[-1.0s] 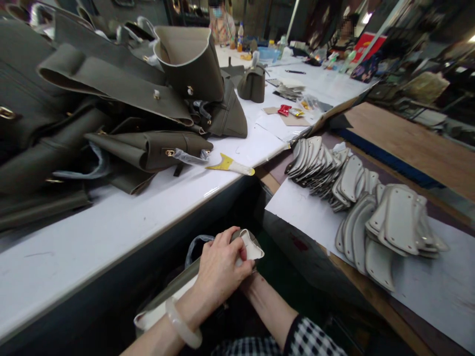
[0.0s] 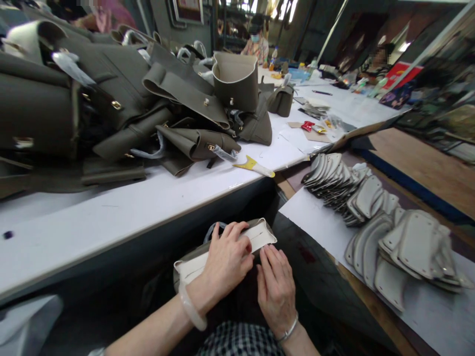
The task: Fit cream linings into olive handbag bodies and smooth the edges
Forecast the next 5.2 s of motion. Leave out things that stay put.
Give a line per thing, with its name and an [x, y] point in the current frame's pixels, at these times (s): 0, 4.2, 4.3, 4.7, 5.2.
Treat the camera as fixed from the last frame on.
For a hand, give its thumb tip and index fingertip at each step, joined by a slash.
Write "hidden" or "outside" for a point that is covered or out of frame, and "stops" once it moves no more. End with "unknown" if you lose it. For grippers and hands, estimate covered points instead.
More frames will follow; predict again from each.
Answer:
olive handbag with cream lining: [219, 255] [221, 256] [222, 256] [234, 247] [225, 253]
left hand: [248, 253]/[249, 253] [289, 210]/[286, 236] [289, 212]/[282, 236] [279, 230]/[278, 232] [271, 237]/[280, 240]

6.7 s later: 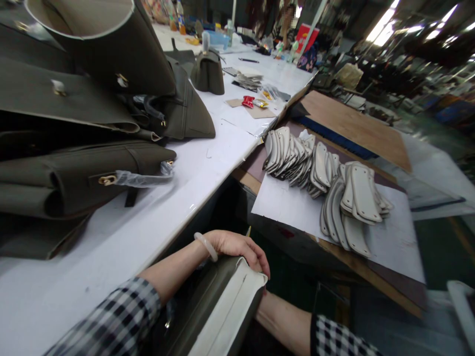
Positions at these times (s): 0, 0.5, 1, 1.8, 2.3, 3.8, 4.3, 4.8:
olive handbag with cream lining: [221, 311] [220, 319] [221, 314] [220, 312] [219, 308] [214, 338] [215, 336] [224, 332]
yellow notched scraper tool: [280, 255] [297, 265] [287, 291] [280, 293] [274, 298] hidden [261, 258] [228, 245]
left hand: [258, 274]/[268, 277] [258, 273]/[268, 275] [259, 271]/[265, 264] [259, 270]/[268, 258] [258, 271]/[268, 258] [238, 261]/[243, 252] [238, 262]/[246, 256] [238, 262]/[246, 275]

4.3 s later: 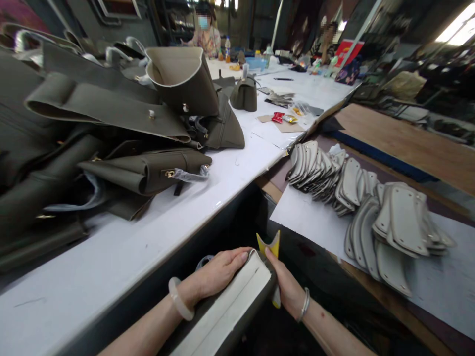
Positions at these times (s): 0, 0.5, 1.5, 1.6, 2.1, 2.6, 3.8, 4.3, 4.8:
olive handbag with cream lining: [225, 309] [232, 306] [231, 317] [231, 315] [231, 313] [230, 322] [220, 324] [223, 318] [226, 312]
yellow notched scraper tool: [271, 255] [244, 239] [268, 244] [268, 238] [265, 245] [268, 255] [265, 240] [264, 242] [243, 252]
left hand: [250, 252]/[259, 252] [250, 252]/[256, 267] [248, 252]/[240, 231] [248, 253]/[236, 225] [248, 252]/[250, 260] [250, 255]/[254, 259] [246, 258]/[252, 262] [244, 259]/[250, 261] [144, 351]/[173, 326]
right hand: [264, 248]/[249, 257] [251, 250]/[246, 259] [263, 243]/[275, 242] [253, 231]/[269, 234] [243, 236]/[258, 233] [248, 240]/[262, 242] [255, 251]/[251, 247] [252, 250]/[251, 246] [240, 269]/[239, 247]

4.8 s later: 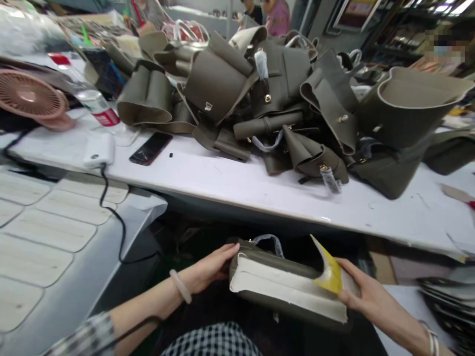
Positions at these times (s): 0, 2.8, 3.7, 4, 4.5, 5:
olive handbag with cream lining: [288, 289] [279, 287] [279, 290] [279, 294] [280, 290] [282, 287]
yellow notched scraper tool: [334, 276] [241, 242] [251, 251] [253, 257] [276, 245] [253, 231]
left hand: [240, 242]/[245, 249] [222, 241]/[231, 241] [235, 263]/[243, 250] [236, 264]/[246, 250] [236, 257]/[245, 248] [239, 256]/[250, 248]
right hand: [327, 283]/[326, 267] [218, 248]/[235, 243] [224, 245]/[242, 246] [227, 246]/[245, 252] [260, 220]/[268, 244] [241, 243]/[238, 234]

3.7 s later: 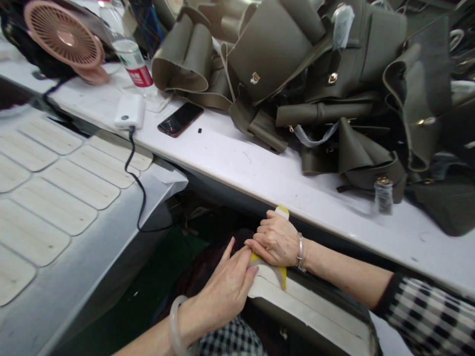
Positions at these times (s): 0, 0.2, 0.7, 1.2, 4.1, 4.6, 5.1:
olive handbag with cream lining: [308, 314] [309, 319] [309, 314] [311, 311] hidden hidden [308, 300]
yellow notched scraper tool: [275, 257] [276, 264] [304, 257] [281, 236] [244, 314] [247, 307] [250, 307]
right hand: [246, 243]/[264, 247] [250, 245]/[266, 254] [292, 225]/[291, 252] [268, 247]/[261, 233] [256, 294]/[229, 285] [253, 286]/[230, 285] [255, 284]/[229, 284]

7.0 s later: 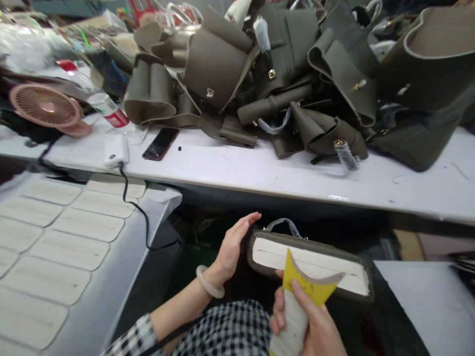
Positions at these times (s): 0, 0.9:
yellow notched scraper tool: [303, 297] [372, 179]
left hand: [248, 223]/[258, 215] [251, 252]/[257, 230]
right hand: [292, 280]/[279, 275] [359, 178]/[381, 173]

